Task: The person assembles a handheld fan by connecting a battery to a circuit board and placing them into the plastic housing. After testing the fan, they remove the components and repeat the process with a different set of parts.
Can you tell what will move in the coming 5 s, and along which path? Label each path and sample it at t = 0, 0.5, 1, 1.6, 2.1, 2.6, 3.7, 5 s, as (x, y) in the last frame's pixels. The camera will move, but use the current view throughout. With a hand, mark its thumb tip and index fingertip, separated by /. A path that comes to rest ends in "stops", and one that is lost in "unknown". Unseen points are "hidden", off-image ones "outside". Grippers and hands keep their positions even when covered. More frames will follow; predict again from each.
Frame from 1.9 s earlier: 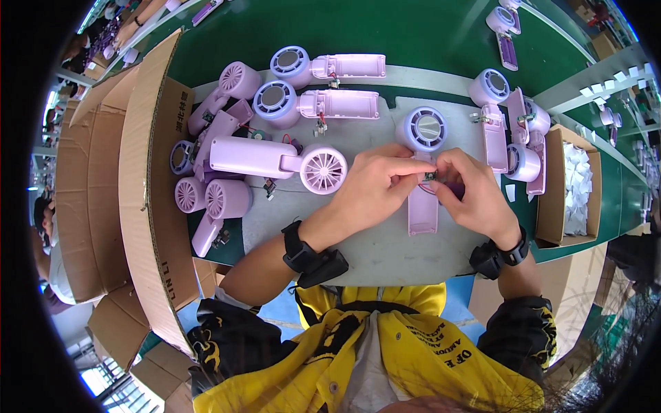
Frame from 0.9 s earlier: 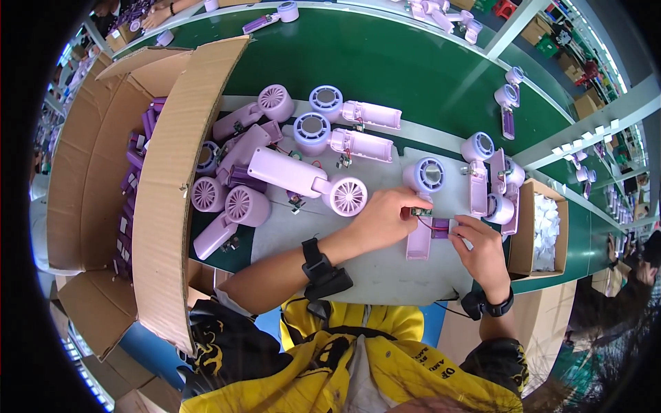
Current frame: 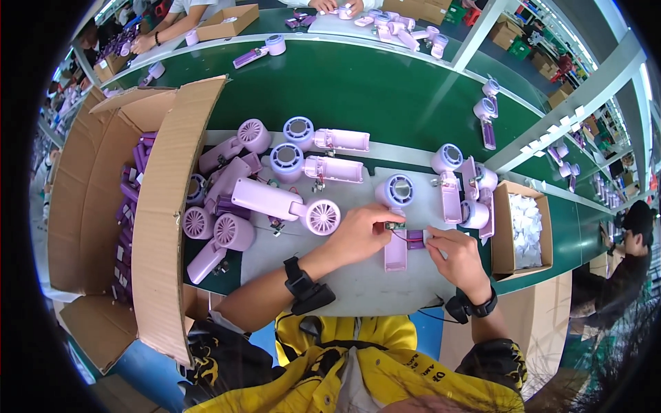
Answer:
purple battery pack: (419, 240) (417, 238) (415, 239) (412, 238) (419, 238) (424, 250) (415, 266) (402, 249)
right hand: (432, 248)/(431, 243) (429, 242)/(431, 237) (427, 249)/(429, 246) (428, 242)/(427, 235) (491, 228)/(493, 222) (419, 257)/(414, 243) (422, 294)/(408, 244) (407, 275)/(410, 252)

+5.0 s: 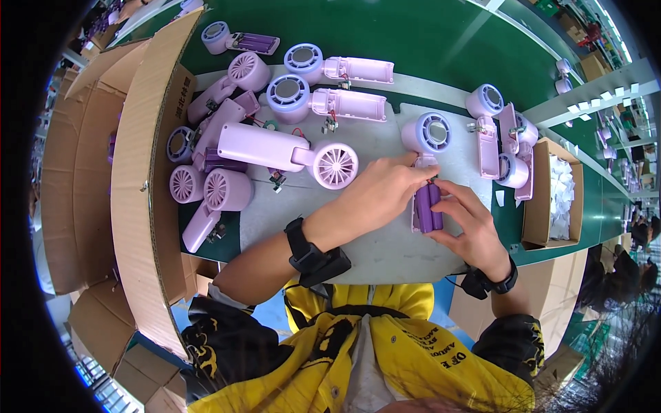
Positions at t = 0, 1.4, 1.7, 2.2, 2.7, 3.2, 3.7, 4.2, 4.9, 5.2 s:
lilac handheld fan with open handle: (426, 163) (427, 164) (429, 165) (428, 167) (428, 166) (429, 162) (527, 69) stops
lilac handheld fan with open handle: (292, 154) (292, 154) (292, 154) (292, 154) (292, 154) (292, 154) (297, 159) (382, 160) (447, 166) (443, 161)
purple battery pack: (429, 206) (426, 203) (425, 203) (424, 213) (427, 213) (428, 203) (526, 85) stops
left hand: (419, 183)/(434, 169) (423, 205)/(432, 168) (426, 206)/(436, 169) (426, 205)/(435, 167) (431, 204)/(443, 168) (440, 193)/(448, 153) (451, 187)/(457, 157) (460, 223)/(470, 209) (465, 183)/(459, 172) (450, 179)/(458, 155)
right hand: (431, 234)/(437, 209) (429, 236)/(446, 215) (427, 232)/(443, 207) (424, 192)/(435, 183) (438, 201)/(438, 190) (441, 217)/(441, 176) (364, 171)/(336, 124) (403, 172)/(393, 140) (473, 187)/(464, 180) (466, 178)/(457, 171)

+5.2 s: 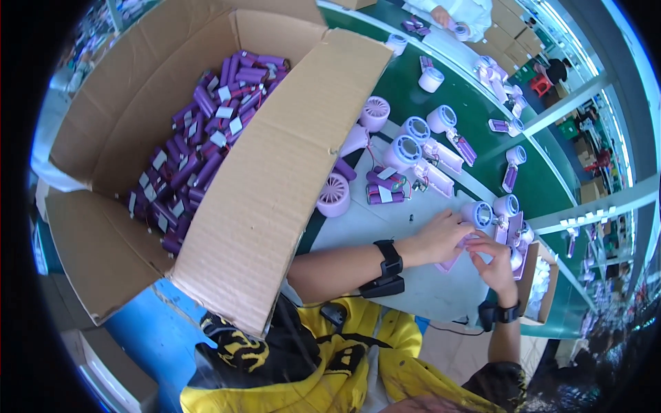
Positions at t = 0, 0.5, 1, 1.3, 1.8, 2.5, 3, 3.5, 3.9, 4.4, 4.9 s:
lilac handheld fan with open handle: (465, 233) (463, 226) (463, 226) (463, 226) (463, 226) (459, 223) (460, 226) (458, 227) stops
purple battery pack: (386, 178) (373, 173) (361, 162) (491, 169) (464, 198) (438, 250) (439, 257) (441, 256) (439, 257) (434, 258) (459, 245)
small green circuit board: hidden hidden hidden (456, 240) (449, 225) (439, 229) (456, 228) (462, 229) (456, 235) (448, 232) (449, 225)
left hand: (459, 250)/(471, 233) (451, 236)/(456, 226) (438, 241)/(440, 231) (439, 242)/(438, 229) (429, 233)/(426, 218) (422, 241)/(431, 228) (430, 238)/(440, 230) (433, 240)/(442, 230) (427, 250)/(440, 236) (421, 231)/(437, 229) (426, 236)/(440, 231)
right hand: (473, 252)/(469, 244) (391, 190)/(383, 171) (378, 176)/(371, 155) (483, 191)/(488, 162) (456, 201)/(461, 196) (436, 242)/(450, 236) (438, 249)/(450, 242) (438, 246)/(449, 241) (436, 250)/(448, 243) (433, 248)/(444, 242) (446, 241)/(454, 235)

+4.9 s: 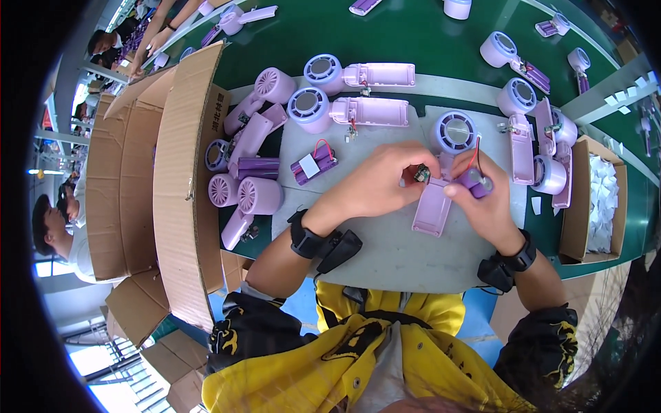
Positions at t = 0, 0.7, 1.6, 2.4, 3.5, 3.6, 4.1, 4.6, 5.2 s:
purple battery pack: (476, 183) (482, 195) (465, 197) (461, 192) (464, 200) stops
small green circuit board: (421, 173) (420, 173) hidden hidden (423, 176) (423, 174) (427, 175) (434, 170) (439, 174)
left hand: (420, 187)/(436, 175) (436, 189)/(432, 182) (431, 174)/(433, 176) (431, 176)/(433, 176) (425, 191)/(436, 180) stops
right hand: (444, 188)/(459, 174) (454, 188)/(462, 192) (445, 185)/(450, 178) (442, 188)/(456, 179) (442, 194)/(441, 188) stops

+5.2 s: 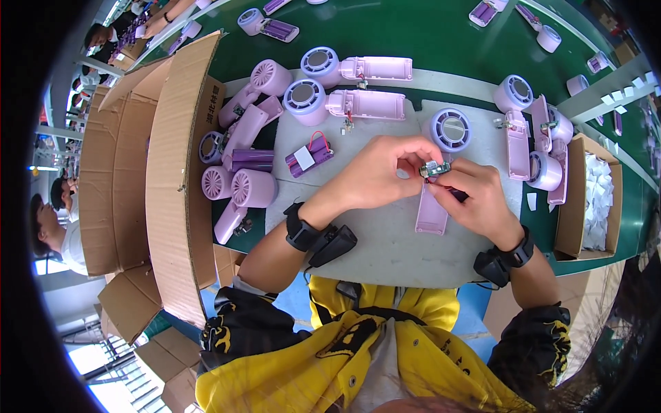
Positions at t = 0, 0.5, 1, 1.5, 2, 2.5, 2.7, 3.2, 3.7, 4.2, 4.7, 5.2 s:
purple battery pack: (460, 194) (458, 194) (457, 203) (457, 203) (457, 203) (457, 203) (457, 203) (457, 203) (457, 203) (457, 203) (457, 203) (460, 211)
left hand: (420, 185)/(437, 164) (425, 180)/(440, 158) (423, 176)/(434, 160) (426, 177)/(436, 161) (425, 181)/(437, 158) (424, 182)/(436, 157) (425, 184)/(437, 159) (422, 180)/(439, 161) (419, 171)/(438, 160) (422, 175)/(443, 168) (435, 182)/(452, 165) (436, 179)/(452, 164)
right hand: (436, 188)/(440, 183) (436, 180)/(444, 160) (439, 178)/(449, 160) (442, 177)/(451, 158) (437, 175)/(449, 158) (441, 177)/(450, 161) (441, 180)/(449, 167) (441, 180)/(446, 167) (443, 178)/(449, 166) (445, 176)/(455, 172) (453, 174)/(463, 172) (479, 207)/(480, 195)

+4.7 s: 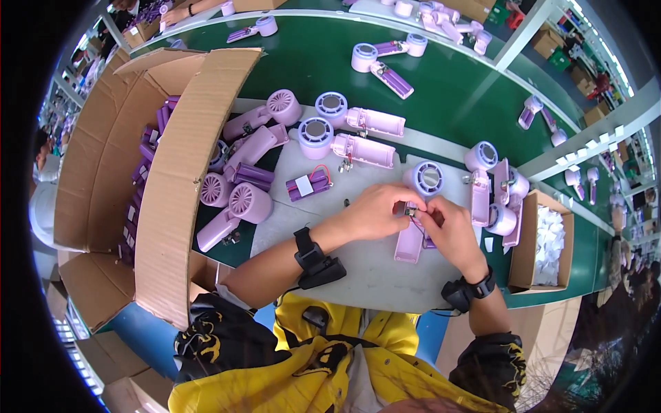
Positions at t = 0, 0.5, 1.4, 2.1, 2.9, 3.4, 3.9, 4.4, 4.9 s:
purple battery pack: (432, 242) (435, 237) (433, 236) (436, 235) (438, 236) (439, 241) (438, 242) (438, 257) (434, 260)
right hand: (421, 217)/(430, 216) (442, 246)/(444, 235) (443, 246)/(445, 238) (449, 246)/(452, 238) (448, 251)/(450, 227) (442, 256)/(445, 237) (439, 253)/(444, 241) (443, 264)/(439, 247) (442, 291)/(434, 227)

